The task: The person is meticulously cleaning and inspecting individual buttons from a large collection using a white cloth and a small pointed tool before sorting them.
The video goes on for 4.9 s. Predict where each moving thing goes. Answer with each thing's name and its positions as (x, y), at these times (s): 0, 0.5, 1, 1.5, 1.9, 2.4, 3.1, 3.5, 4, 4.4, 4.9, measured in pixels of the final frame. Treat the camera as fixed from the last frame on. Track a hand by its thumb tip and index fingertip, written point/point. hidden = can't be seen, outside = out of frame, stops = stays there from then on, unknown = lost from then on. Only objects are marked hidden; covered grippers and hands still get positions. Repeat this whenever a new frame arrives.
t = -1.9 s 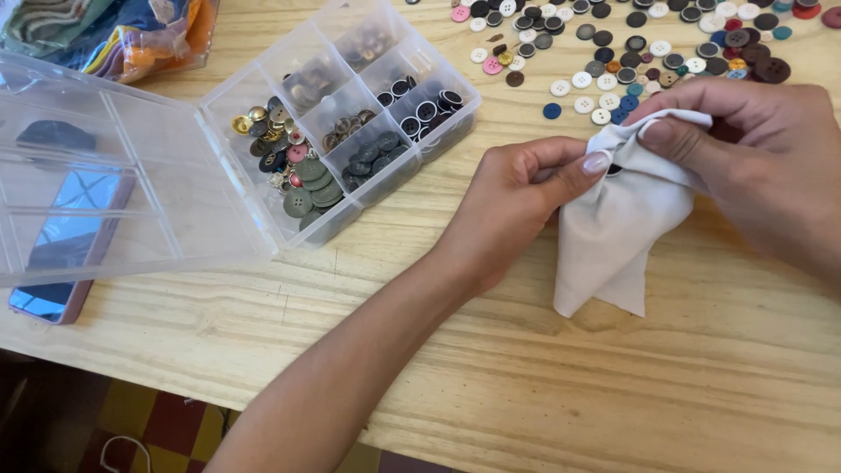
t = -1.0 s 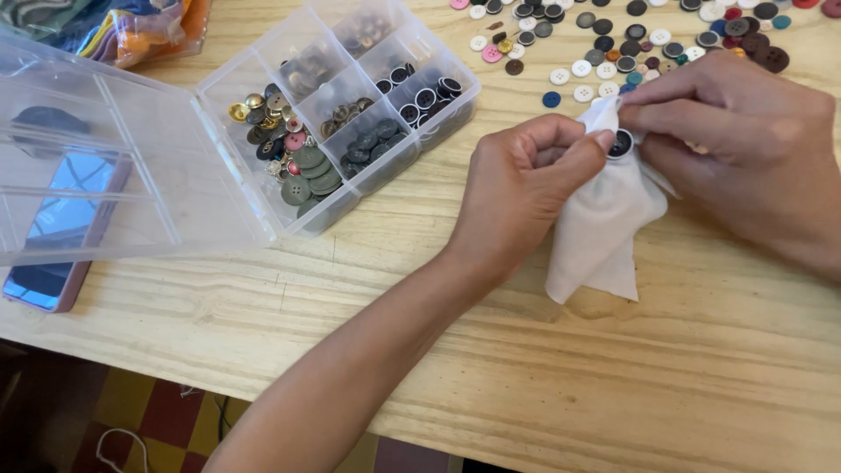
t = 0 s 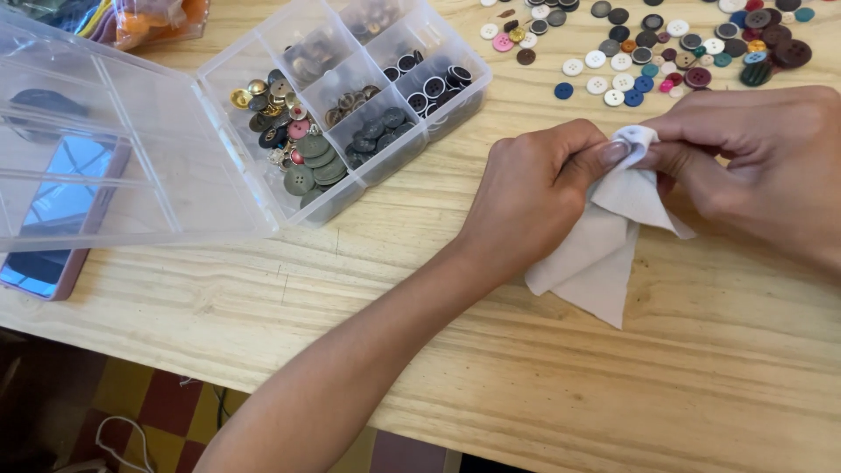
white cloth: (607, 226) (605, 234) (603, 207) (614, 203) (630, 215) (635, 223) (657, 227) (657, 190) (630, 186) stops
black button with white rim: (610, 132) (612, 132) (614, 131) hidden hidden hidden hidden (631, 112) (646, 120) hidden hidden
left hand: (618, 145)/(594, 183) (609, 142)/(590, 185) (595, 129)/(601, 151) (617, 135)/(609, 160) (627, 165)/(587, 191) (616, 170)/(601, 186) (641, 178)/(621, 193) (624, 126)/(626, 127) (614, 145)/(598, 167) (604, 141)/(574, 168) (631, 136)/(616, 150)
right hand: (653, 135)/(629, 152) (620, 168)/(603, 165) (637, 118)/(632, 108) (656, 130)/(663, 100) (680, 119)/(656, 131) (640, 153)/(640, 136) (651, 138)/(650, 124) (660, 119)/(676, 105) (672, 120)/(677, 86) (668, 121)/(679, 87) (686, 124)/(668, 117)

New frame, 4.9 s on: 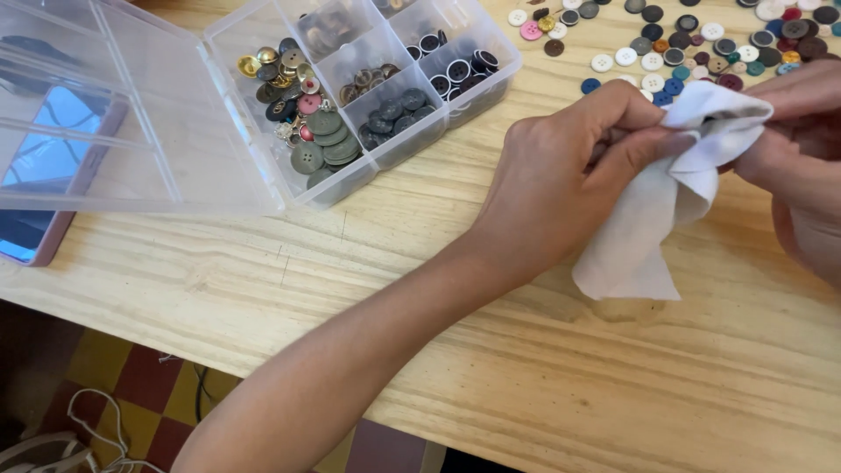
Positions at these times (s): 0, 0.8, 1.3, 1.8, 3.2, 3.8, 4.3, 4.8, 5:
white cloth: (661, 191) (677, 210) (689, 216) (680, 230) (672, 259) (690, 271) (695, 274) (692, 248) (689, 248)
black button with white rim: hidden (688, 137) (715, 119) hidden hidden hidden hidden hidden hidden
left hand: (678, 138)/(655, 152) (682, 120)/(657, 164) (699, 128)/(645, 177) (698, 155)/(642, 187) (684, 175)/(656, 200) (692, 180)/(637, 213) (699, 168)/(644, 207) (685, 173)/(672, 194) (701, 193)/(679, 213)
right hand: (717, 132)/(700, 123) (729, 120)/(734, 99) (705, 148)/(681, 184) (722, 162)/(769, 214) (725, 175)/(730, 216) (721, 162)/(757, 225) (728, 175)/(717, 216) (735, 156)/(705, 169) (729, 172)/(676, 176)

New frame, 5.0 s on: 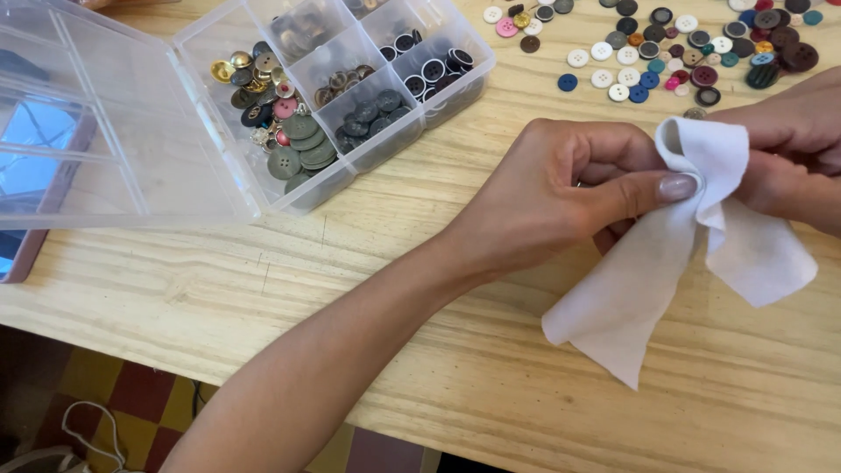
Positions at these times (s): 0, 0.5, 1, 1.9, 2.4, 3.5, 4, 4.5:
white cloth: (677, 243) (655, 203) (694, 258) (655, 223) (669, 227) (682, 263) (656, 247) (632, 247)
left hand: (685, 188)/(664, 209) (670, 144)/(644, 164) (691, 185)/(686, 202) (643, 144)/(614, 175) (674, 173)/(670, 194) (670, 187)/(651, 242) (669, 170)/(635, 208) (656, 178)/(582, 194)
right hand: (715, 165)/(662, 170) (711, 122)/(716, 178) (692, 141)/(702, 202) (666, 114)/(664, 172) (701, 139)/(694, 144) (679, 149)/(689, 214) (680, 126)/(657, 179) (776, 50)/(777, 31)

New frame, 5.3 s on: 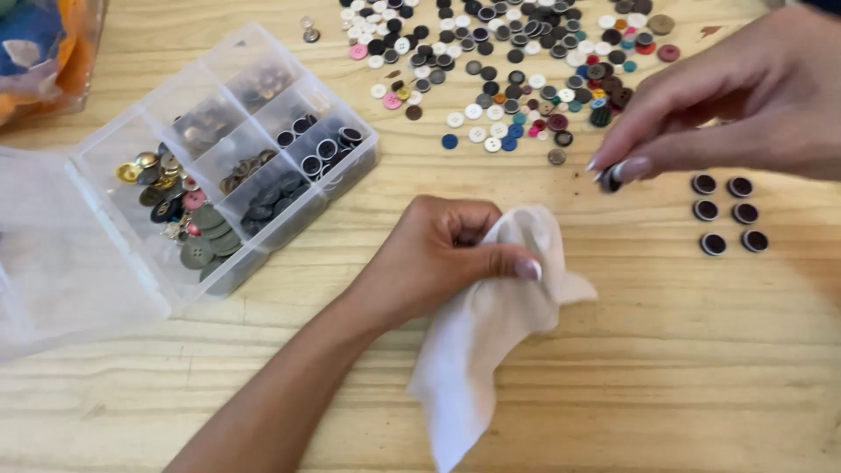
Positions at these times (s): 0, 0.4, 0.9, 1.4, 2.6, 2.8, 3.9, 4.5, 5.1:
white cloth: (489, 322) (485, 372) (488, 361) (485, 364) (547, 254) (520, 261) (541, 250) (537, 250) (522, 253)
black button with white rim: (611, 179) (763, 126) (697, 107) (688, 107) hidden hidden hidden hidden hidden
black button with white rim: hidden hidden hidden hidden hidden hidden hidden (450, 91) (495, 237)
left hand: (538, 266)/(484, 271) (546, 344)/(486, 328) (550, 337)/(475, 316) (550, 319)/(489, 314) (505, 217)/(491, 230) (504, 222)/(492, 234) (517, 226)/(506, 234) (500, 210)/(493, 200) (483, 211)/(475, 202)
right hand: (618, 171)/(593, 160) (756, 117)/(748, 112) (701, 97)/(688, 98) (692, 95)/(688, 94) (641, 201)/(618, 183) (577, 132)/(556, 135) (411, 63)/(417, 49) (452, 112)/(464, 97) (568, 191)/(553, 162)

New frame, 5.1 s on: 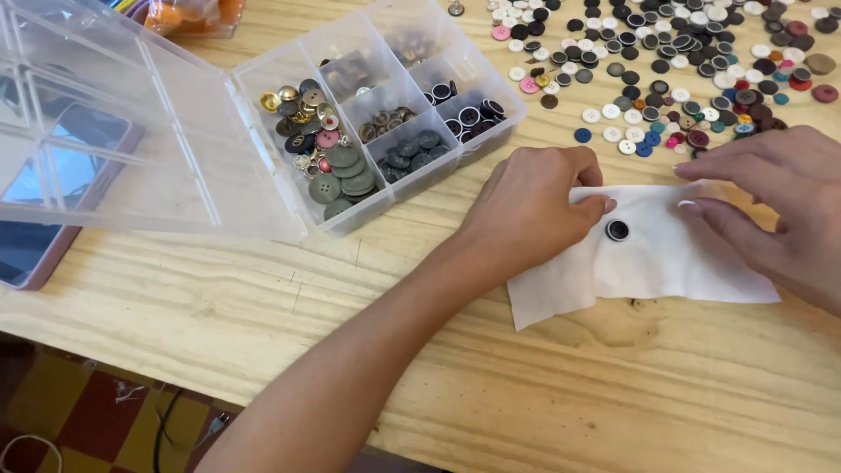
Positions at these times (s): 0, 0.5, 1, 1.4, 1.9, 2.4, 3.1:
white cloth: (637, 252) (610, 262) (584, 266) (582, 267) (610, 241) stops
left hand: (608, 202)/(594, 194) (598, 194)/(591, 200) (595, 197)/(599, 201) (606, 193)/(618, 199) (628, 186)/(620, 174) (632, 187)/(624, 179) (626, 180)/(619, 168)
right hand: (692, 202)/(684, 170) (644, 253)/(639, 221) (605, 263)/(613, 228) (605, 241)/(614, 232) (635, 205)/(634, 189) (651, 183)/(626, 177) (641, 200)/(633, 181)

